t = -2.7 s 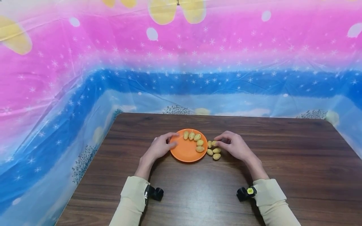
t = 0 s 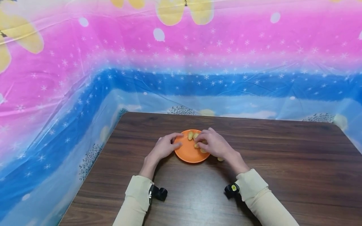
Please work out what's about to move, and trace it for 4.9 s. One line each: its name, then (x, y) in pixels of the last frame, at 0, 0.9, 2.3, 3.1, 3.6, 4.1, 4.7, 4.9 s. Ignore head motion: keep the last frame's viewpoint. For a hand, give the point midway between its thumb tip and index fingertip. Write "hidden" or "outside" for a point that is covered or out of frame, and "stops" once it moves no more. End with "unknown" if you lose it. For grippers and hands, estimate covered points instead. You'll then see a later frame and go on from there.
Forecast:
small yellow oval fruit: (215, 146) (215, 146) (215, 146) (215, 147) (215, 146) (215, 143) (211, 140) (208, 140)
right hand: (192, 142) (203, 140) (208, 142) (208, 143) (209, 142) (209, 140) (205, 138) (202, 137)

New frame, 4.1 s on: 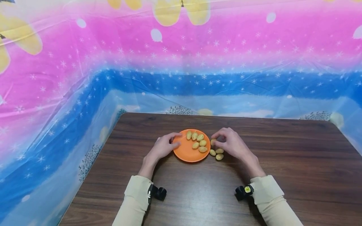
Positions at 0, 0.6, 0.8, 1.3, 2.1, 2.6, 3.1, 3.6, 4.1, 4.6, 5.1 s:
small yellow oval fruit: (213, 143) (209, 140) (206, 139) (198, 140) (191, 143) stops
right hand: (207, 139) (203, 137) (200, 137) (193, 137) (185, 140) (185, 141) (192, 137) (199, 138) (206, 140) (211, 143) (215, 144)

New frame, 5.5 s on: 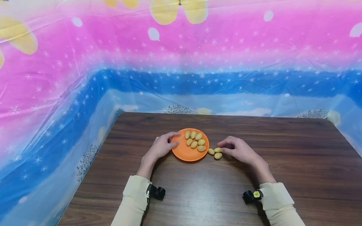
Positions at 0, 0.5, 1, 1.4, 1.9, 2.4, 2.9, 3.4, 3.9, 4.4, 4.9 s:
small yellow oval fruit: (218, 150) (218, 150) (218, 149) (219, 148) (215, 147) (208, 148) (202, 151) (198, 151) stops
right hand: (214, 145) (213, 147) (214, 146) (214, 144) (211, 144) (204, 146) (197, 148) (196, 150) (202, 147) (205, 146) (205, 148)

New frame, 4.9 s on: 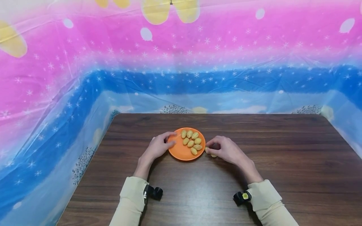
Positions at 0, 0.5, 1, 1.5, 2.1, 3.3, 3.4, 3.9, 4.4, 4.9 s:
small yellow oval fruit: (208, 151) (208, 150) (209, 149) (207, 147) (198, 146) (185, 151) stops
right hand: (201, 147) (201, 148) (204, 147) (201, 145) (193, 144) (181, 149) (181, 150) (185, 147) (196, 145) (202, 145)

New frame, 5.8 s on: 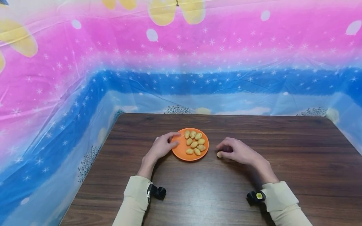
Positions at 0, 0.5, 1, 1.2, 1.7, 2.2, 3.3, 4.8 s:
small yellow oval fruit: (219, 155) (221, 154) (215, 150) (212, 149) (205, 147) (200, 146) (185, 146) (184, 147)
right hand: (212, 150) (213, 151) (208, 148) (205, 147) (199, 146) (194, 144) (179, 145) (195, 141)

